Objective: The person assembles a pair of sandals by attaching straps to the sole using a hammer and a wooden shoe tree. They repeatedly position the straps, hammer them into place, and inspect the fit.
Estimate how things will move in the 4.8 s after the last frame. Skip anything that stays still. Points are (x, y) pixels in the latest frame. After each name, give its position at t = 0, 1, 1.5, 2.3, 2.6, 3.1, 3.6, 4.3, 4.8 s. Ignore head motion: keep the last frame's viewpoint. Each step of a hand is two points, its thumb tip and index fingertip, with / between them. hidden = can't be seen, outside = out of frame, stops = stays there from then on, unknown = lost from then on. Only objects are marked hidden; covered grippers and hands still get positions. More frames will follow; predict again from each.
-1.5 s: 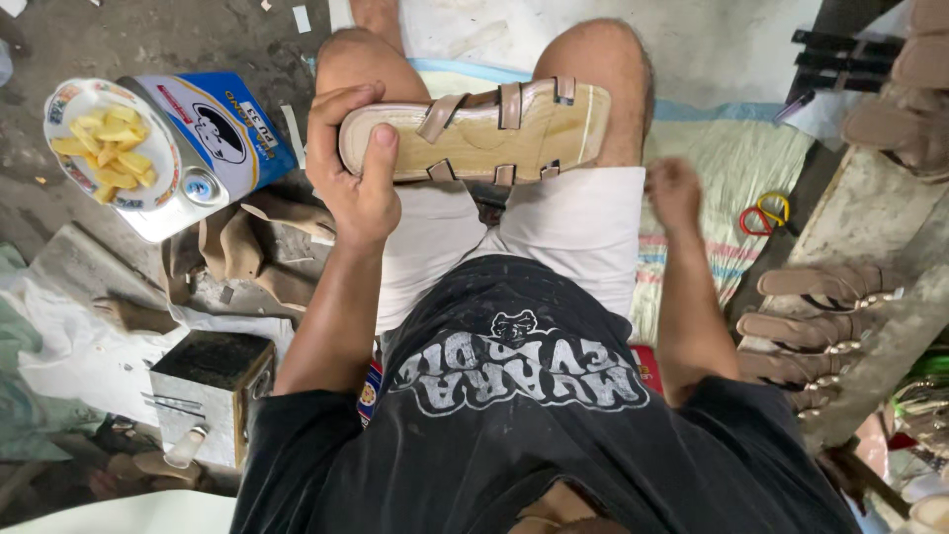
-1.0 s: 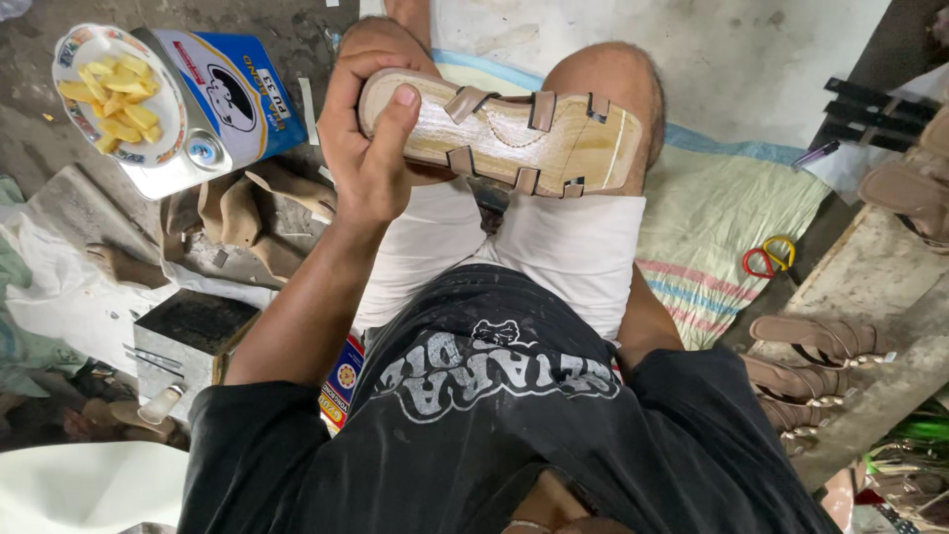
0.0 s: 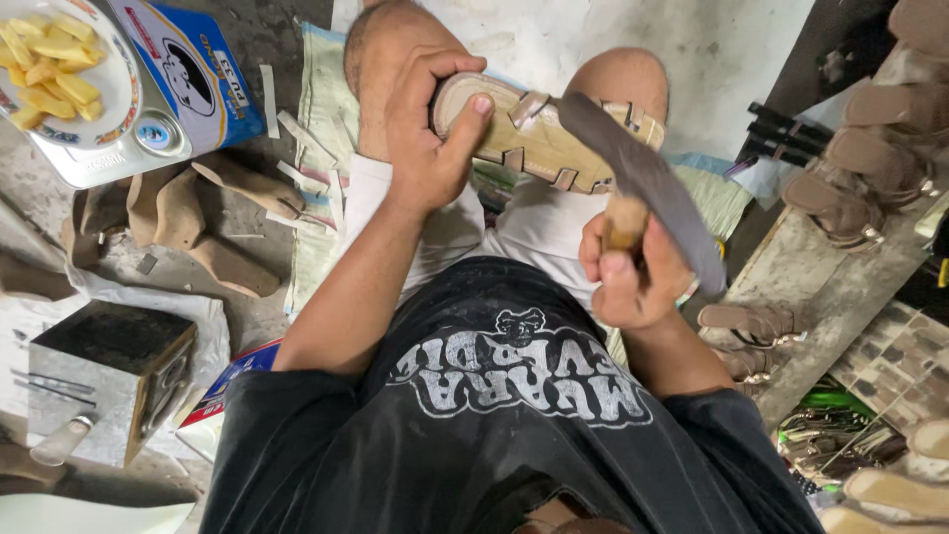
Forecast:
cobbler's hammer: (635, 200) (732, 248) (635, 189) (739, 315) (680, 285) (662, 238) (620, 273) (780, 204) (787, 161)
left hand: (485, 98)/(475, 66) (480, 99)/(471, 68) (472, 102)/(460, 76) (469, 74)/(455, 50) (454, 72)/(444, 50) (458, 75)/(448, 49) (458, 84)/(451, 60) (275, 109)/(275, 112) (388, 133)/(363, 119)
right hand: (601, 234)/(620, 184) (644, 252)/(623, 227) (632, 247)/(655, 195) (661, 319)/(667, 276) (620, 283)/(635, 255) (630, 290)/(638, 253) (597, 265)/(607, 224) (711, 214)/(739, 196) (678, 192)/(721, 208)

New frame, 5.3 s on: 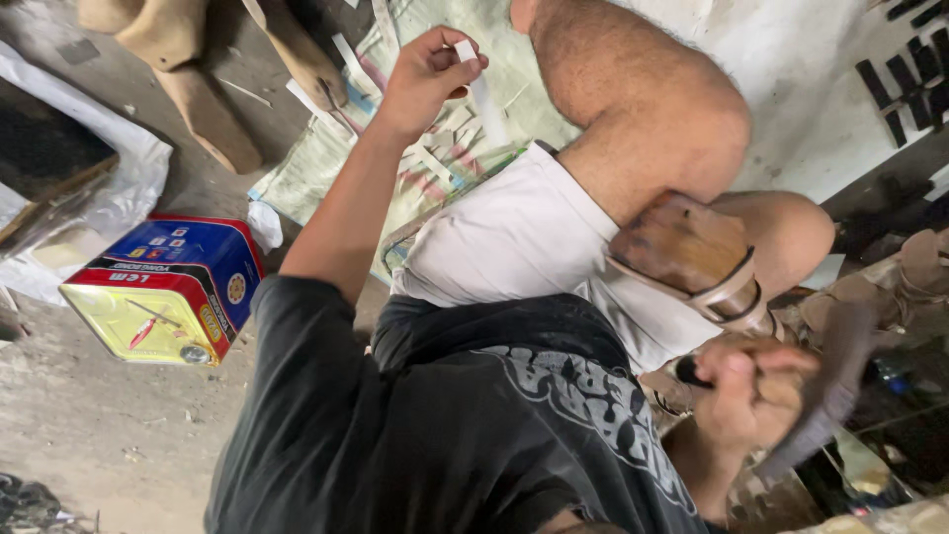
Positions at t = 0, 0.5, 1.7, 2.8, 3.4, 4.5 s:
tan strappy sandal: (719, 301) (719, 301) (752, 283) (750, 303) (739, 249) (673, 109)
dark wooden shoe last: (682, 248) (682, 248) (728, 221) hidden (765, 300) (648, 337)
cobbler's hammer: (816, 389) (780, 387) (684, 335) hidden hidden hidden
white strip: (480, 92) (656, 284) (683, 255) (701, 265) hidden hidden
left hand: (494, 57)/(487, 41) (599, 287)/(628, 231) (692, 244)/(708, 186) (704, 330)/(831, 304) (789, 331)/(870, 212) outside/(923, 35)
right hand: (730, 351)/(753, 352) (698, 339)/(743, 359) (662, 328)/(667, 315) (630, 259)/(637, 260) (736, 387)/(827, 369) (706, 368)/(701, 325)

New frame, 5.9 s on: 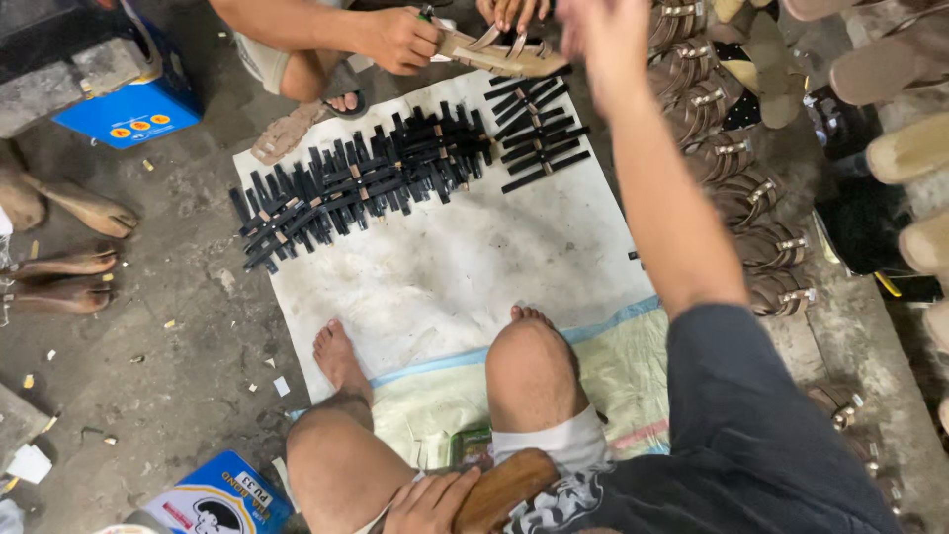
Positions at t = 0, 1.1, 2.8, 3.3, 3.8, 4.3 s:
dark wooden shoe last: (504, 490) (273, 477) (150, 391) stops
dark wooden shoe last with label: hidden hidden (73, 356) outside outside (548, 520)
left hand: (482, 526)/(468, 465) (212, 516)/(272, 482) (79, 401)/(109, 402) outside (482, 522)/(466, 522) (471, 493)/(447, 447)
right hand: (571, 35)/(572, 19) (668, 351)/(675, 317) (248, 294)/(261, 249) (645, 345)/(637, 361) (785, 341)/(746, 347) (846, 222)/(833, 211)

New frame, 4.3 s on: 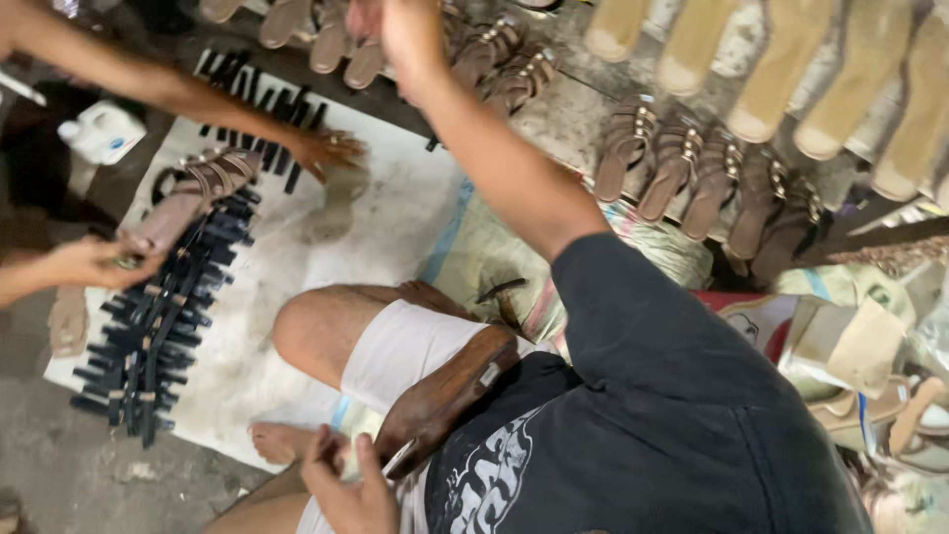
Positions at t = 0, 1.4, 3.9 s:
dark wooden shoe last with label: (448, 398) (347, 407) (294, 463)
left hand: (364, 436)/(317, 424) (325, 450)/(348, 386) (255, 441)/(256, 433)
right hand: (354, 1)/(341, 2) (372, 420)/(338, 392) unknown

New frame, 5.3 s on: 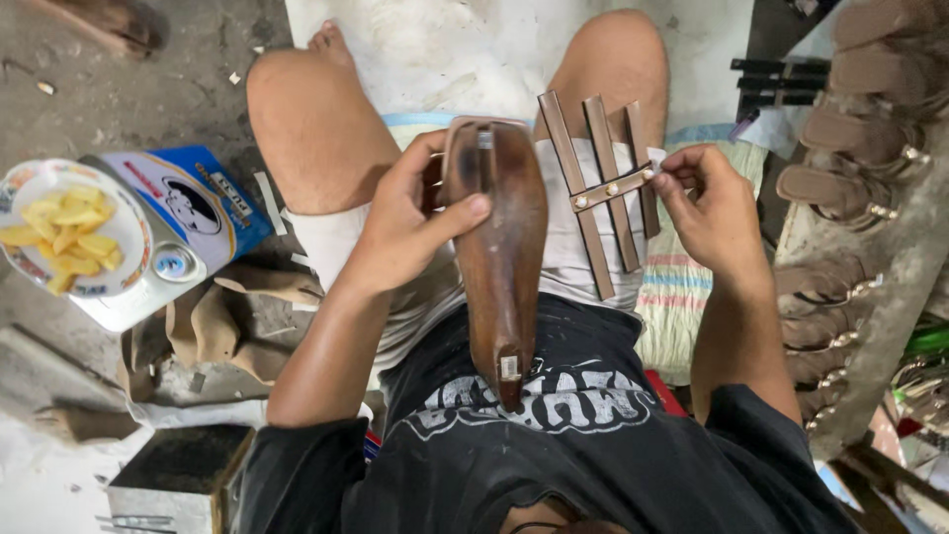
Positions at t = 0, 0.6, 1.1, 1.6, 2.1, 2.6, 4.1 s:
dark wooden shoe last with label: (500, 252) (512, 255) (508, 260) (514, 262) (515, 264) (515, 268) (560, 264)
tan sandal insole: (452, 163) (471, 164) (503, 124) (513, 128) (515, 132) (515, 140) (528, 180)
tan strap upper with pearl studs: (601, 193) (668, 325) (532, 264) (531, 276) (530, 276) (530, 283) (580, 293)
left hand: (483, 206)/(472, 145) (501, 205)/(492, 142) (489, 208)/(496, 145) (486, 220)/(497, 150) (490, 220)/(499, 159) (489, 219)/(504, 165) (498, 199)/(506, 200)
right hand: (650, 179)/(667, 163) (707, 205)/(711, 174) (537, 232)/(543, 188) (580, 226)/(589, 219) (574, 231)/(581, 219) (581, 243)/(589, 230) (613, 230)/(641, 220)

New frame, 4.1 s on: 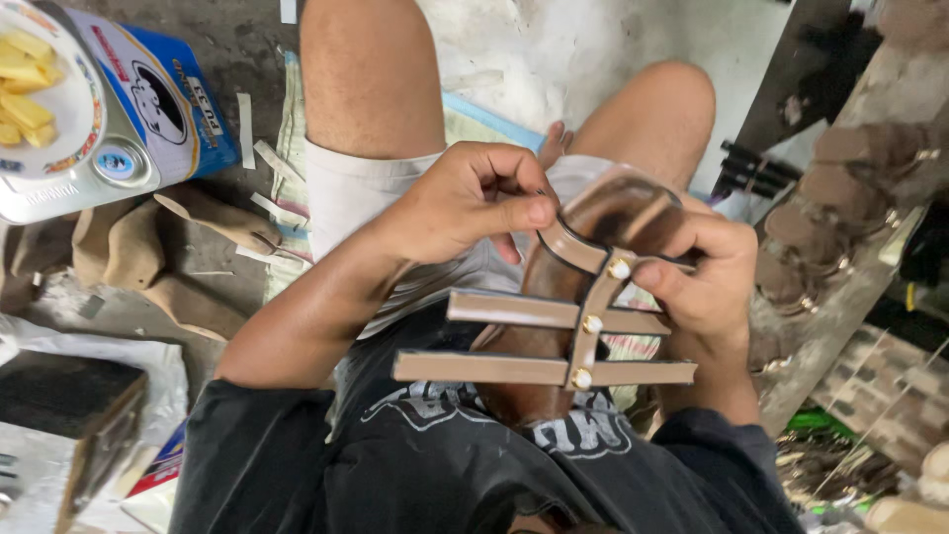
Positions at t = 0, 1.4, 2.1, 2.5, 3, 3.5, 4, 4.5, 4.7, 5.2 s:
dark wooden shoe last with label: (578, 289) (513, 294) (560, 275) (549, 249) (494, 263) (416, 286) (391, 368) (588, 314) (591, 328) (615, 348)
tan sandal insole: (571, 200) (521, 245) (576, 156) (567, 124) (557, 190) (473, 283) (421, 336) (573, 241) (572, 277) (602, 301)
tan strap upper with pearl studs: (590, 322) (483, 369) (556, 308) (543, 268) (473, 264) (381, 283) (374, 432) (621, 303) (636, 306) (673, 342)
left hand: (543, 210)/(542, 212) (490, 344)/(525, 262) (495, 247)/(538, 225) (493, 346)/(517, 256) (429, 295)/(468, 292) (406, 307)/(428, 293) (415, 310)/(441, 296) (559, 343)/(550, 284) (539, 329)/(513, 318) (536, 338)/(532, 345)
right hand: (641, 272)/(658, 268) (585, 301)/(578, 293) (681, 261)/(641, 264) (660, 345)/(667, 294) (567, 343)/(588, 308) (525, 351)/(535, 325) (480, 391)/(425, 308) (639, 208)/(620, 196) (661, 207)/(646, 207) (717, 230)/(696, 228)

